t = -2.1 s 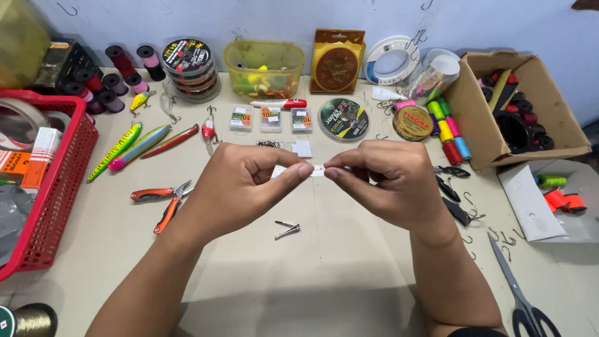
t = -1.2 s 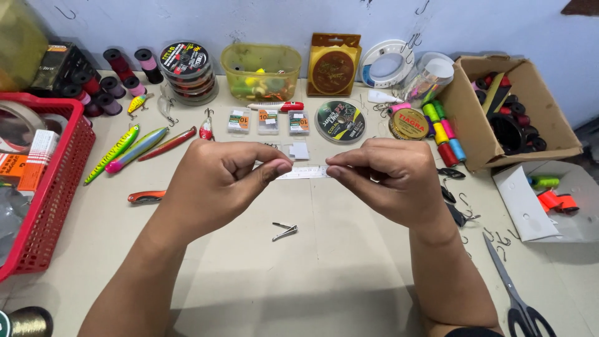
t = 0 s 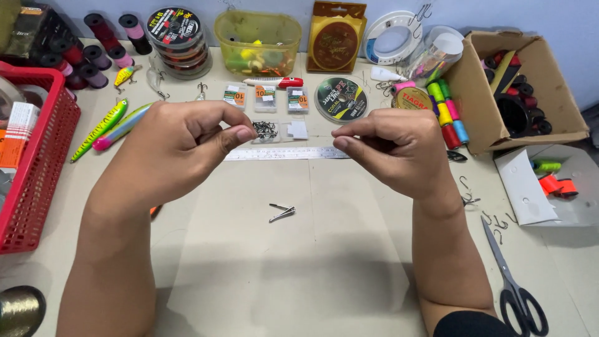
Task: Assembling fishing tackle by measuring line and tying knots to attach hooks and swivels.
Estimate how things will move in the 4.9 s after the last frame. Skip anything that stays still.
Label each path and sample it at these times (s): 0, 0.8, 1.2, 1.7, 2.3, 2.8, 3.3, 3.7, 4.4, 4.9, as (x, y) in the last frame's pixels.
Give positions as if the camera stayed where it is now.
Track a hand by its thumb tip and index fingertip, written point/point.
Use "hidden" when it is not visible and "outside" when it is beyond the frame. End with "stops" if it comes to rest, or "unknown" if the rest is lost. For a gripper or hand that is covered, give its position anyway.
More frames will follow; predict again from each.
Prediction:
thin clear fishing line: (294, 136) (296, 161) (295, 176) (311, 209) (288, 181) (278, 169) (285, 175) (297, 174) (277, 170) (271, 162)
left hand: (248, 133)/(244, 145) (229, 105)/(232, 164) (242, 128)/(247, 180) (300, 206)/(267, 213) (268, 176)/(268, 190) (261, 162)/(263, 171) (260, 162)/(262, 169) (263, 164)/(265, 171) (259, 165)/(261, 174) (252, 155)/(259, 165)
right hand: (336, 139)/(340, 135) (328, 160)/(344, 184) (335, 178)/(359, 204) (323, 209)/(360, 224) (322, 191)/(309, 181) (341, 162)/(339, 150) (311, 187)/(311, 183) (341, 177)/(338, 181) (305, 161)/(305, 155) (286, 168)/(281, 164)

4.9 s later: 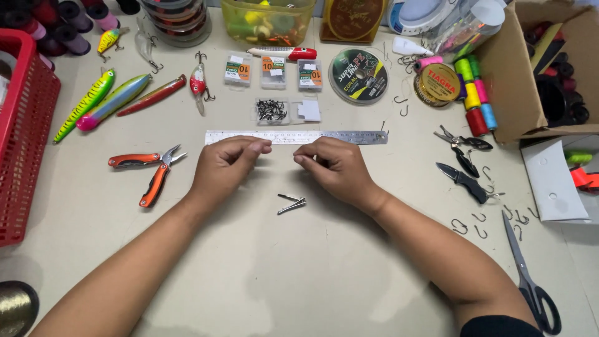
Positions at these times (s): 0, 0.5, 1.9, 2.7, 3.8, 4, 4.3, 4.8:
thin clear fishing line: (283, 150) (274, 139) (252, 136) (247, 132) stops
left hand: (261, 142)/(269, 152) (226, 121)/(229, 136) (202, 136)/(203, 134) (194, 134)/(197, 128) (194, 136)/(198, 133) (193, 134)/(195, 129) (194, 136)/(199, 130) (198, 135)/(200, 131)
right hand: (299, 157)/(294, 152) (319, 146)/(314, 149) (301, 131)/(299, 127) stops

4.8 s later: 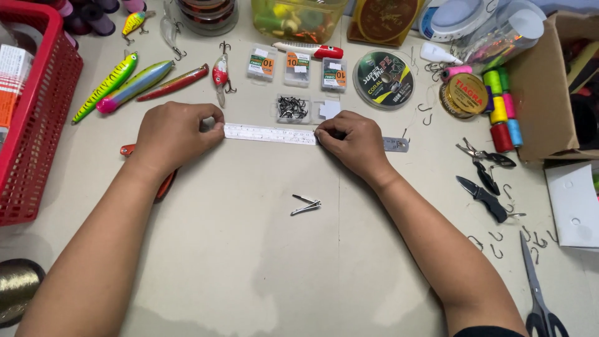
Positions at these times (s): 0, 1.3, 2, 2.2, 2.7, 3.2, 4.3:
thin clear fishing line: (270, 129) (333, 129) (385, 93) (373, 86) (357, 84) (344, 90) (363, 107)
left hand: (218, 128)/(220, 124) (311, 139)/(300, 141) (384, 94)/(387, 94) (368, 84)/(373, 83) (351, 80)/(353, 83) (343, 85)/(348, 85) (364, 110)/(369, 119)
right hand: (322, 130)/(319, 128) (387, 109)/(378, 89) (398, 100)/(354, 61) (406, 98)/(351, 75) (442, 105)/(351, 66) (353, 95)/(331, 85) (374, 95)/(363, 94)

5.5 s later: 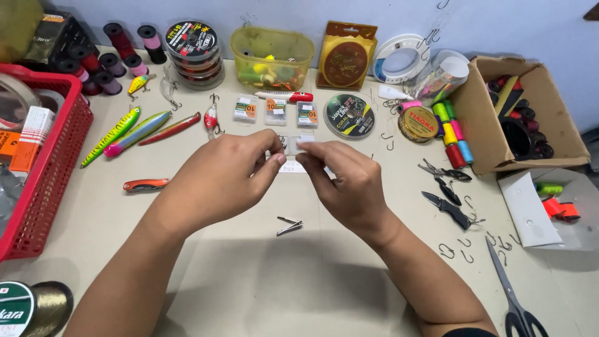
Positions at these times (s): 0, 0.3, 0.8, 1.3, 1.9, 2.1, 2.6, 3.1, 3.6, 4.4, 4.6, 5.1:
thin clear fishing line: (291, 154) (295, 156) (306, 163) (300, 164) (303, 161) (304, 151) (303, 141) (315, 151) stops
left hand: (274, 159)/(277, 162) (289, 160)/(279, 163) (307, 168)/(313, 155) (294, 165)/(295, 167) (292, 169)/(292, 167) (294, 155)/(292, 159) (302, 144)/(306, 140) (308, 150)/(309, 158) (307, 151)/(299, 164) (308, 157)/(297, 176) (304, 154)/(297, 173) (312, 155)/(302, 172)
right hand: (305, 152)/(299, 147) (295, 161)/(295, 158) (310, 165)/(305, 163) (306, 166)/(301, 166) (310, 163)/(309, 164) (310, 158)/(310, 152) (332, 166)/(346, 114) (328, 158)/(329, 148) (323, 149)/(321, 148) (337, 138)/(334, 140) (334, 134)/(335, 136) (332, 130)/(330, 134)

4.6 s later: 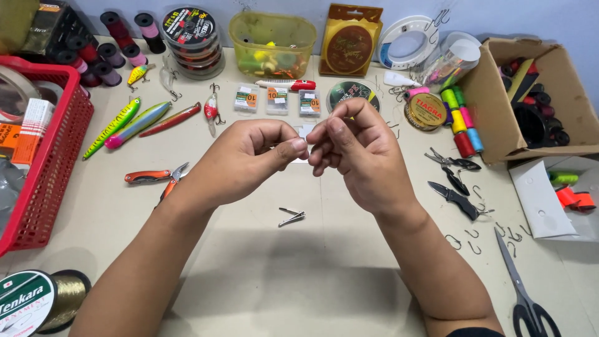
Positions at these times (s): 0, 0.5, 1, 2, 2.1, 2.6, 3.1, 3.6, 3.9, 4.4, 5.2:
thin clear fishing line: (313, 136) (317, 137) (323, 146) (310, 137) (309, 139) (311, 143) (305, 135) (312, 140) stops
left hand: (303, 143)/(297, 164) (312, 144)/(302, 163) (323, 158)/(318, 172) (306, 132)/(314, 147) (305, 128)/(314, 145) (308, 134)/(314, 151) (297, 126)/(304, 145) (311, 140)/(309, 158) (312, 140)/(311, 160) (317, 142)/(323, 152) (308, 146)/(302, 152)
right hand: (335, 122)/(335, 125) (332, 119)/(330, 123) (337, 127)/(337, 124) (310, 138)/(308, 133) (310, 142)/(307, 139) (316, 146)/(311, 141) (315, 142)/(313, 129) (321, 131)/(317, 131) (320, 133)/(321, 128) (319, 133)/(323, 130) (319, 139)/(331, 140)

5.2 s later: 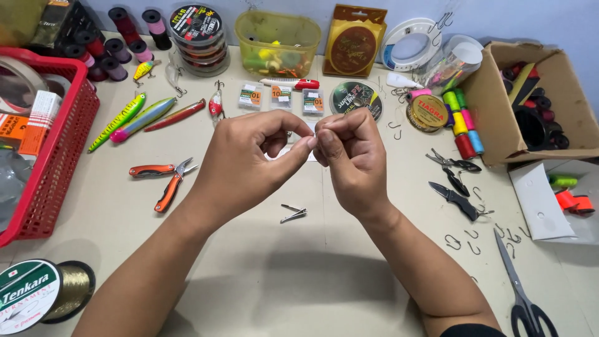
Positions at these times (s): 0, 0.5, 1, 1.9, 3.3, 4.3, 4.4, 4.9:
thin clear fishing line: (316, 137) (316, 135) (322, 132) (307, 131) (330, 143) (328, 133) (327, 133) (318, 130)
left hand: (313, 140)/(307, 146) (313, 132)/(299, 144) (318, 138)/(318, 137) (300, 124)/(298, 133) (319, 139)/(314, 144) (321, 136)/(321, 133) (321, 135)/(320, 132) (309, 123)/(310, 123)
right hand: (324, 134)/(336, 135) (327, 136)/(332, 136) (328, 132)/(325, 141) (316, 145)/(317, 137) (339, 147)/(342, 152) (340, 130)/(333, 127) (338, 130)/(334, 127) (325, 136)/(328, 125)

